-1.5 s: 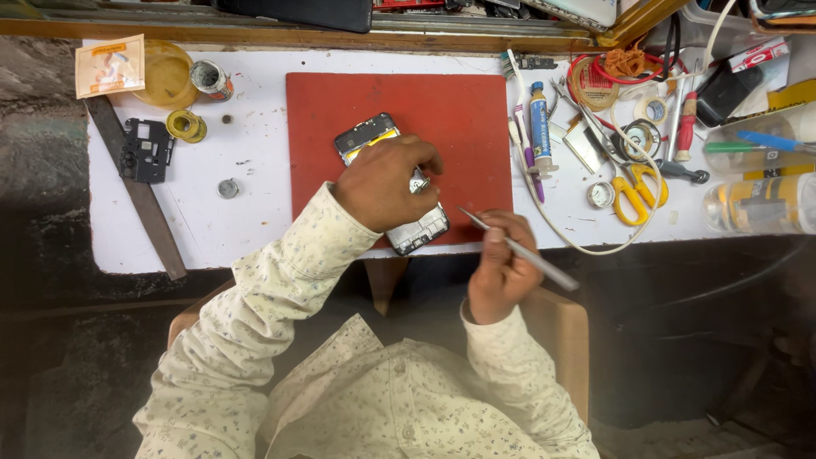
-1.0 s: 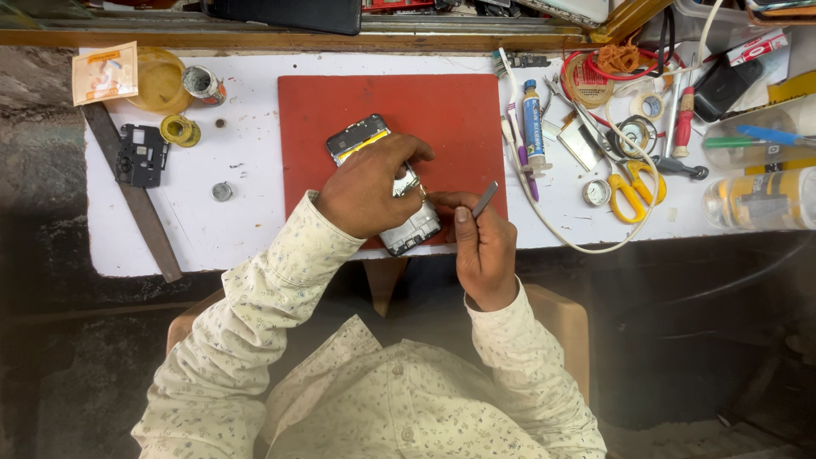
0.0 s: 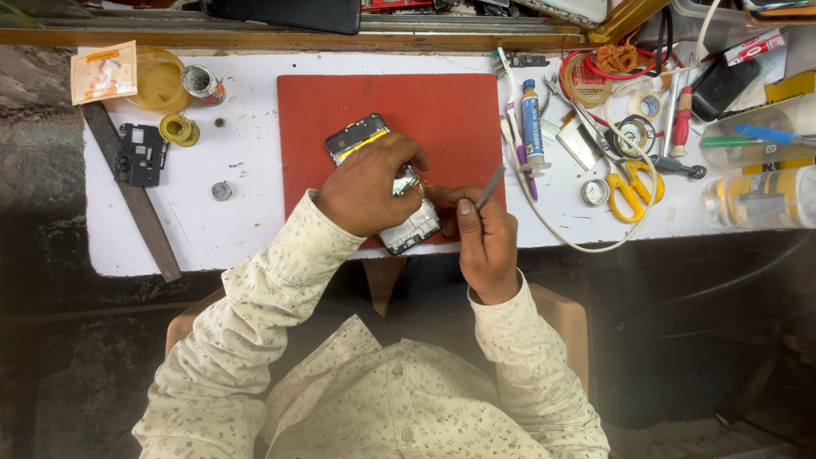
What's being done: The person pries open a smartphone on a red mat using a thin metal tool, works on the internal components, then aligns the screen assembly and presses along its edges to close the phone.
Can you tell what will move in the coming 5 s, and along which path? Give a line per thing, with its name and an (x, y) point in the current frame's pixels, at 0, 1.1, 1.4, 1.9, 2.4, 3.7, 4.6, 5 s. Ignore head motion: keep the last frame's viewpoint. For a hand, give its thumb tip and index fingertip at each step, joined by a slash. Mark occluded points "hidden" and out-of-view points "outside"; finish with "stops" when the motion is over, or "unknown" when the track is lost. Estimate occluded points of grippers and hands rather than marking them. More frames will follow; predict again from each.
thin metal tweezers: (481, 201) (471, 220) (462, 215) (449, 200) (474, 226) (444, 237) (401, 239) (406, 221)
small phone circuit board: (400, 185) (398, 210) (395, 213) (382, 204) (365, 211) (366, 187) (334, 185) (328, 169)
left hand: (416, 188)/(421, 167) (412, 217)/(412, 197) (407, 225)/(411, 200) (396, 227)/(399, 178) (374, 217)/(372, 178) (372, 197)/(363, 181) (337, 192)/(331, 179) (332, 176)/(326, 165)
right hand: (469, 198)/(452, 199) (455, 221)/(439, 218) (449, 217)/(433, 215) (437, 201)/(420, 199) (448, 219)/(436, 211) (421, 219)/(420, 209) (381, 215)/(378, 203) (383, 199)/(380, 188)

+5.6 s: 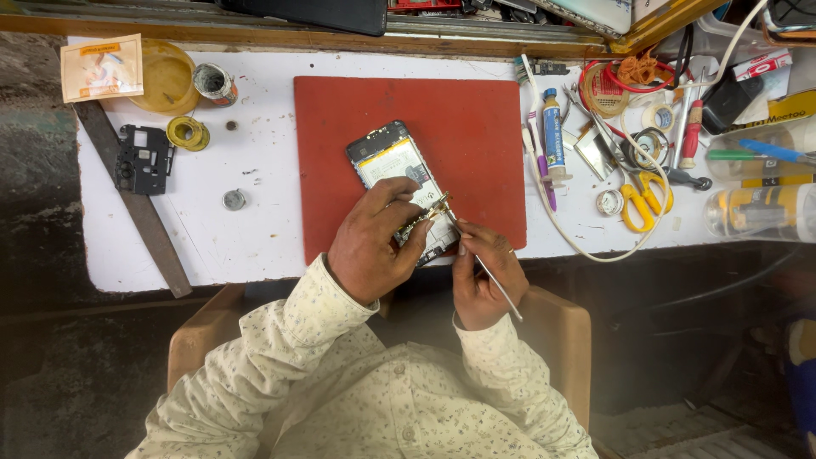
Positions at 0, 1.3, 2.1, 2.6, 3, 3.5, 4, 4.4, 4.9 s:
thin metal tweezers: (486, 268) (484, 238) (463, 198) (458, 183) (459, 179) (457, 176) (446, 177) stops
small phone circuit board: (423, 217) (418, 188) (390, 150) (384, 134) (384, 130) (383, 126) (374, 124) stops
left hand: (426, 225)/(419, 213) (422, 196)/(415, 184) (394, 158)/(387, 147) (387, 143)/(380, 131) (386, 139)/(379, 129) (386, 135)/(379, 125) (377, 134)/(370, 123) (375, 135)/(368, 123) (376, 141)/(369, 128)
right hand: (462, 244)/(463, 240) (461, 215)/(461, 209) (438, 180)/(439, 168) (432, 165)/(433, 154) (433, 160)/(433, 150) (431, 157)/(431, 146) (423, 156)/(423, 145) (419, 156)/(418, 146) (421, 162)/(420, 151)

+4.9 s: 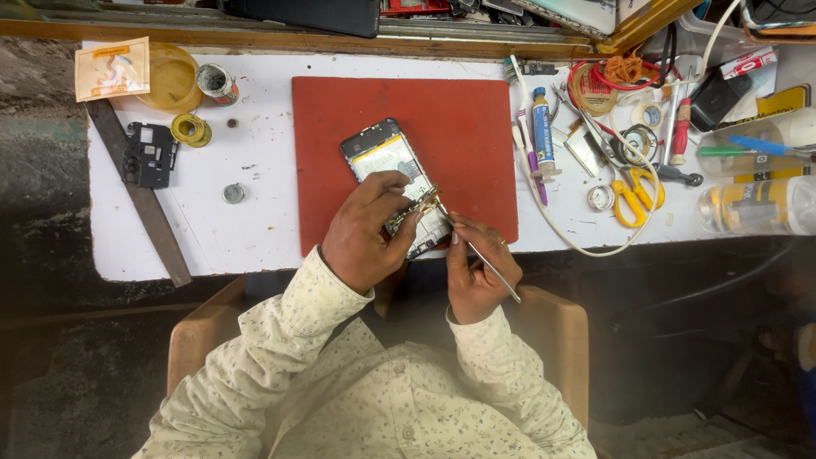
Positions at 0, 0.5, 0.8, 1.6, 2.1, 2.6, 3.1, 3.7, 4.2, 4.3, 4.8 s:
thin metal tweezers: (479, 254) (483, 259) (488, 261) (518, 285) (504, 294) (500, 288) (502, 270) (509, 254) (507, 263) stops
small phone circuit board: (413, 207) (414, 211) (418, 214) (425, 244) (430, 245) (434, 239) (439, 223) (444, 209) stops
left hand: (415, 217)/(409, 205) (418, 222)/(412, 209) (423, 222)/(415, 211) (423, 254)/(418, 241) (428, 256)/(423, 243) (434, 247)/(427, 236) (440, 230)/(433, 219) (446, 219)/(438, 208) stops
right hand: (455, 233)/(456, 226) (459, 239)/(460, 233) (464, 241)/(465, 234) (487, 273)/(492, 259) (475, 274)/(478, 262) (475, 266)/(479, 258) (480, 248)/(482, 239) (487, 236)/(491, 227) stops

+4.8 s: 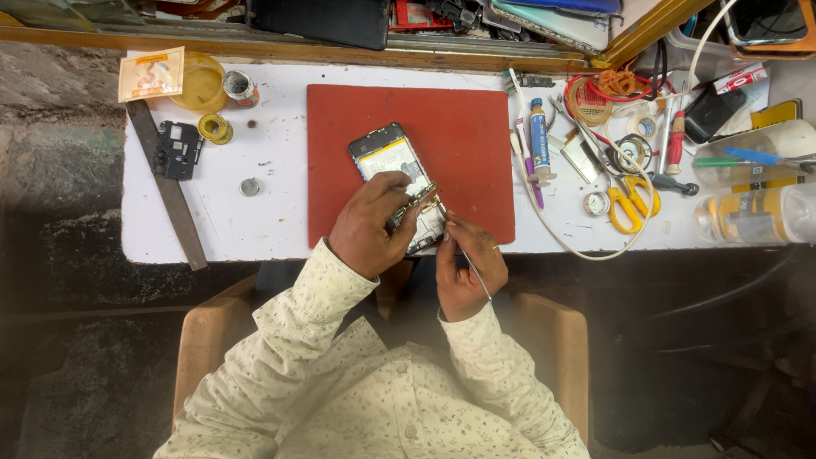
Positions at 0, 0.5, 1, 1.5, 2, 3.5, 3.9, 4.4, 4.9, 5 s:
thin metal tweezers: (465, 255) (469, 256) (475, 258) (476, 256) (482, 252) (532, 194) (540, 188) (497, 146) (502, 153) (502, 153)
small phone circuit board: (413, 203) (415, 203) (417, 206) (417, 207) (421, 206) (436, 200) (430, 200) (429, 200) (433, 222) (433, 223)
left hand: (416, 211)/(409, 200) (418, 210)/(411, 201) (419, 213)/(412, 205) (420, 214)/(414, 204) (424, 211)/(417, 201) (443, 205)/(440, 192) (444, 230)/(429, 194) (437, 232)/(421, 197) (433, 231)/(431, 218) (440, 244)/(434, 223)
right hand: (449, 230)/(450, 223) (452, 231)/(453, 224) (454, 234)/(455, 228) (456, 235)/(456, 227) (460, 232)/(460, 223) (536, 181)/(536, 171) (538, 191)/(525, 183) (495, 158)/(509, 144) (460, 220)/(457, 206) (459, 219)/(457, 211)

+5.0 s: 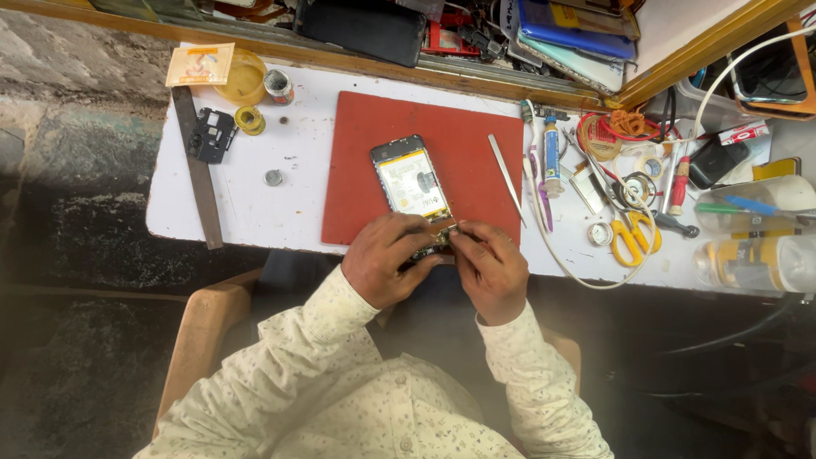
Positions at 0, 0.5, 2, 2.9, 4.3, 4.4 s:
thin metal tweezers: (506, 179) (506, 179) (506, 179) (506, 179) (498, 236) (502, 244)
left hand: (436, 261)/(432, 239) (431, 210)/(433, 198) (413, 225)/(422, 223) (419, 250)/(413, 233) (422, 253)/(410, 242) (421, 260)/(409, 250)
right hand: (457, 239)/(456, 230) (454, 248)/(455, 241) (452, 251)/(452, 246) (493, 195)/(507, 173) (505, 241)/(504, 232) (501, 244)/(502, 236)

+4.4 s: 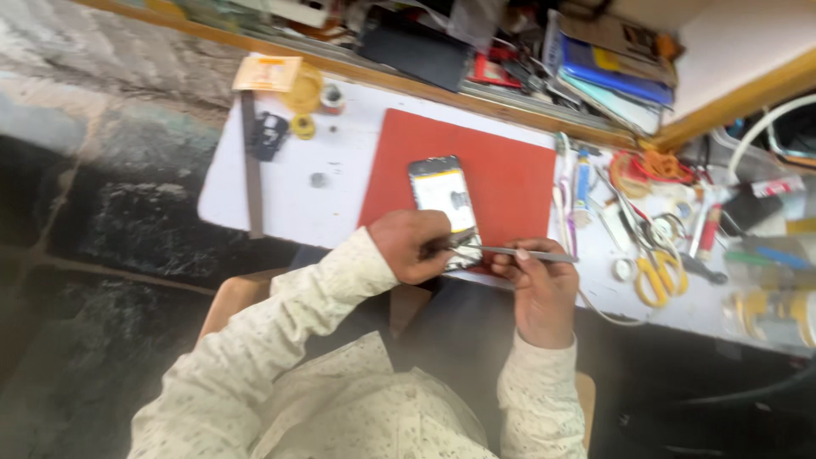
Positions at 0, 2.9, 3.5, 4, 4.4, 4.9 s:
thin metal tweezers: (525, 254) hidden hidden (505, 239) (496, 243) (491, 242)
left hand: (446, 259)/(435, 248) (442, 229)/(463, 199) (456, 234)/(444, 223) (437, 248)/(423, 239) stops

